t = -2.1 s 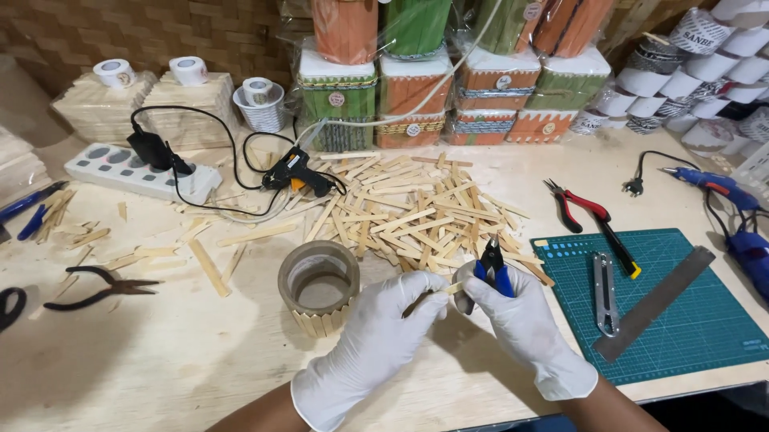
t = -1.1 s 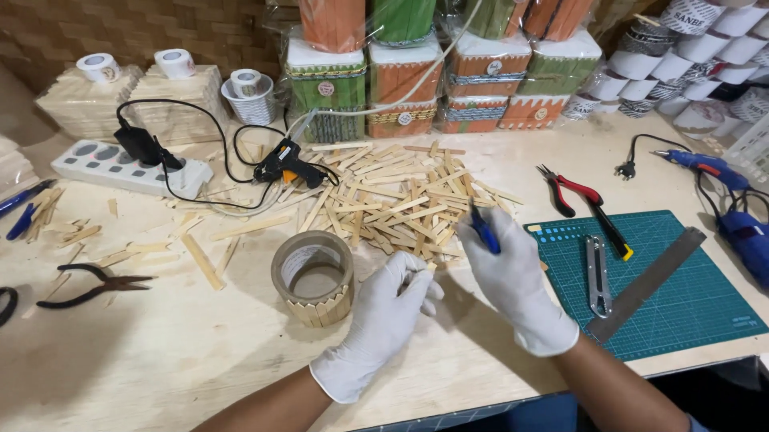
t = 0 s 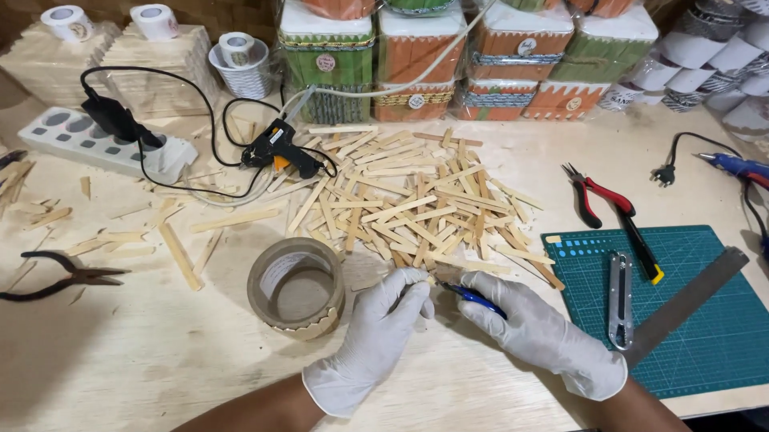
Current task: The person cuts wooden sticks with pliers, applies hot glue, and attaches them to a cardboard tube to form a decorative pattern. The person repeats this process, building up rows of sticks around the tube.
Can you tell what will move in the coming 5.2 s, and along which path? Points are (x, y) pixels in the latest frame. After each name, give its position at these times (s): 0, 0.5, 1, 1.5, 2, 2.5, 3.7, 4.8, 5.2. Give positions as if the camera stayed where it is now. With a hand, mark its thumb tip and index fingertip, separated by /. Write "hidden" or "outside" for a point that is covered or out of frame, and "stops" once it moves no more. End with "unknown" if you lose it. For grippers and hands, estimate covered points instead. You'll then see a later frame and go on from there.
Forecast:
blue-handled cutting pliers: (472, 296) (472, 300) (473, 302) (474, 302) (475, 303) (475, 303) (486, 275) (455, 267) (448, 297)
flat wooden stick: (430, 281) (431, 287) (431, 290) (433, 293) (434, 293) (436, 295) (444, 302) (413, 272) (410, 277)
left hand: (425, 287)/(433, 296) (427, 290)/(432, 306) (428, 294)/(433, 304) (429, 296)/(434, 305) (429, 298)/(438, 302) (430, 298)/(438, 299) (430, 295)/(451, 299) (410, 286)/(416, 302) (411, 290)/(418, 288)
right hand: (462, 305)/(439, 271) (461, 308)/(442, 277) (462, 311)/(444, 285) (463, 307)/(447, 291) (463, 311)/(444, 286) (463, 311)/(446, 288) (466, 289)/(459, 288) (459, 270)/(438, 279) (442, 305)/(434, 285)

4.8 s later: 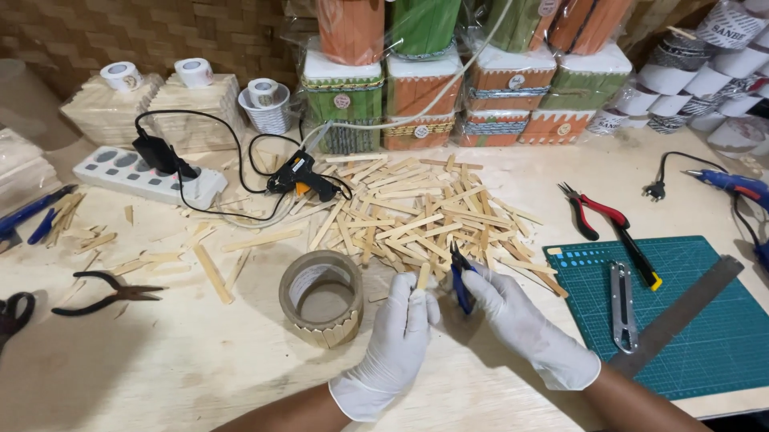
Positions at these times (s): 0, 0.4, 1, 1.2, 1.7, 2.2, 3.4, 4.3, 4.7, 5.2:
blue-handled cutting pliers: (461, 274) (456, 302) (454, 296) (453, 297) (457, 299) (461, 300) (470, 293) (460, 297) stops
right hand: (465, 275)/(447, 286) (451, 309)/(443, 294) (453, 307)/(445, 283) (452, 308)/(443, 286) (453, 309)/(444, 287) (456, 307)/(448, 292) (459, 302)/(474, 281) (453, 303)/(449, 279) (453, 303)/(448, 287) (455, 303)/(455, 298)

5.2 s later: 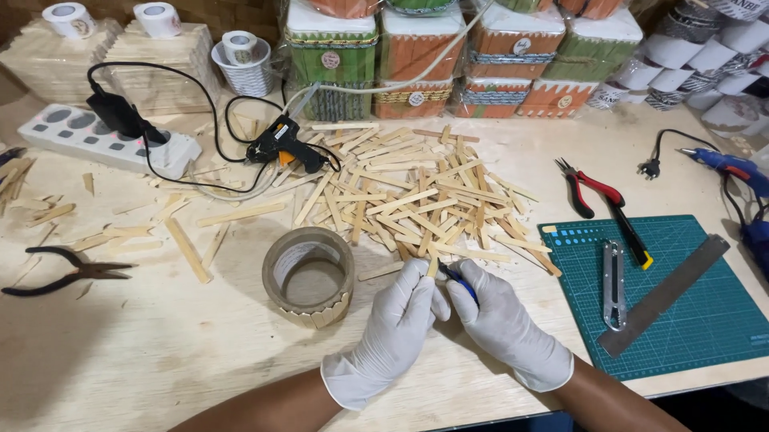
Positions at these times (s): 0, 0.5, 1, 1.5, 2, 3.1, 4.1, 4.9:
blue-handled cutting pliers: (458, 280) (464, 259) (457, 275) (448, 276) (451, 284) stops
left hand: (430, 281)/(440, 286) (425, 270)/(443, 281) (427, 273)/(431, 280) (426, 275)/(429, 278) (424, 276)/(426, 274) (427, 274)/(428, 278) stops
right hand: (452, 285)/(451, 279) (458, 267)/(451, 261) (453, 287)/(446, 265) (451, 291)/(442, 273) (448, 296)/(452, 284) (449, 293)/(446, 279) (448, 293)/(442, 273) (447, 293)/(444, 288)

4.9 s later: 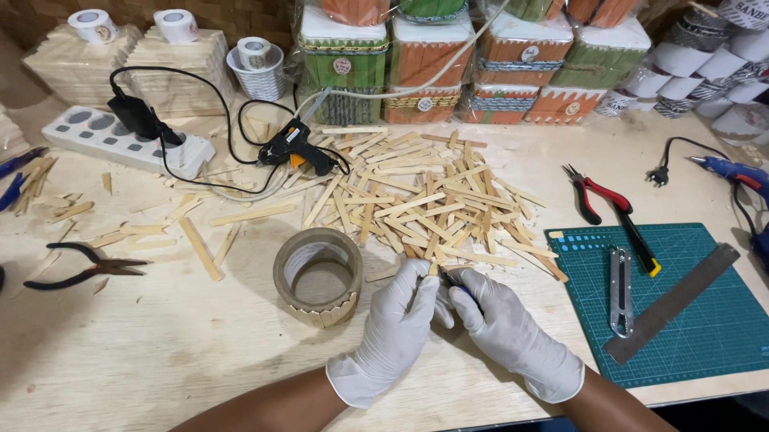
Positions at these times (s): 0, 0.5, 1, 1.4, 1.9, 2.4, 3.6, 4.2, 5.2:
blue-handled cutting pliers: (458, 284) (462, 292) (461, 287) (460, 288) (460, 288) (460, 288) (467, 269) (452, 292) (447, 289)
flat wooden stick: (433, 270) (441, 278) (432, 269) (430, 268) (429, 268) (432, 270) (427, 261) (445, 288) (267, 230)
left hand: (438, 280)/(438, 281) (443, 290)/(444, 288) (433, 280)/(435, 281) (432, 278)/(435, 282) (431, 277)/(435, 286) (436, 282)/(436, 289) (427, 268)/(437, 275) (445, 274)/(448, 268) (278, 227)/(281, 211)
right hand: (453, 294)/(450, 289) (454, 294)/(461, 295) (448, 295)/(451, 269) (453, 294)/(462, 284) (455, 295)/(459, 285) (454, 292)/(462, 285) (456, 275)/(463, 249) (463, 290)/(458, 301) (343, 231)/(353, 250)

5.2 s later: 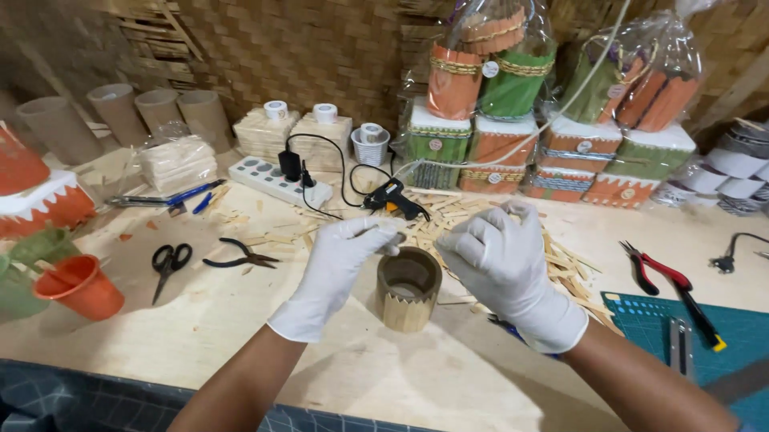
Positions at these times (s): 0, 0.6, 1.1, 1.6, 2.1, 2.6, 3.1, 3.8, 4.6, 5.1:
flat wooden stick: (390, 230) (344, 223) (336, 218) (357, 217) (351, 219) (354, 223) (354, 223) (353, 225) (349, 222) (326, 206)
black hot glue gun: (393, 200) (385, 191) (388, 157) (408, 196) (398, 216) (399, 220) (395, 217) (393, 216) (388, 216) (408, 191)
left hand: (399, 228)/(401, 220) (353, 222)/(345, 216) (339, 217)/(331, 209) (351, 222)/(345, 211) (340, 217)/(343, 215) (345, 222)/(351, 223) (345, 222)/(350, 223) (342, 222)/(346, 223) (334, 218)/(335, 221) (306, 212)/(312, 216)
right hand: (443, 235)/(450, 246) (387, 203)/(405, 185) (389, 174)/(401, 173) (397, 211)/(405, 227) (394, 231)/(399, 235) (397, 237)/(403, 243) (395, 233)/(401, 238) (389, 232)/(396, 235) (391, 212)/(397, 220) (418, 213)/(423, 191)

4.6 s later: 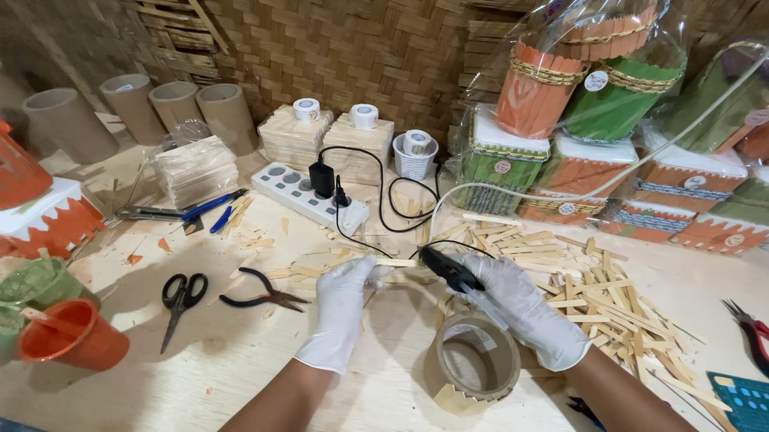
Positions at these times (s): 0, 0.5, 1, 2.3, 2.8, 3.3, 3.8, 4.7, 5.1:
flat wooden stick: (394, 262) (367, 241) (370, 242) outside outside (742, 412) outside outside outside
black hot glue gun: (452, 271) (469, 228) (424, 232) (457, 253) stops
cardboard tube partly covered with sticks: (475, 362) (475, 362) (475, 362) (475, 362) (475, 362) (472, 354) outside outside outside
left hand: (377, 256)/(377, 259) (343, 247)/(349, 252) (345, 246)/(352, 251) (582, 421)/outside (573, 394)/(577, 387) (489, 413)/(479, 361) outside outside outside
right hand: (453, 262)/(459, 270) (478, 254)/(484, 226) (440, 248)/(440, 224) outside outside outside outside outside outside

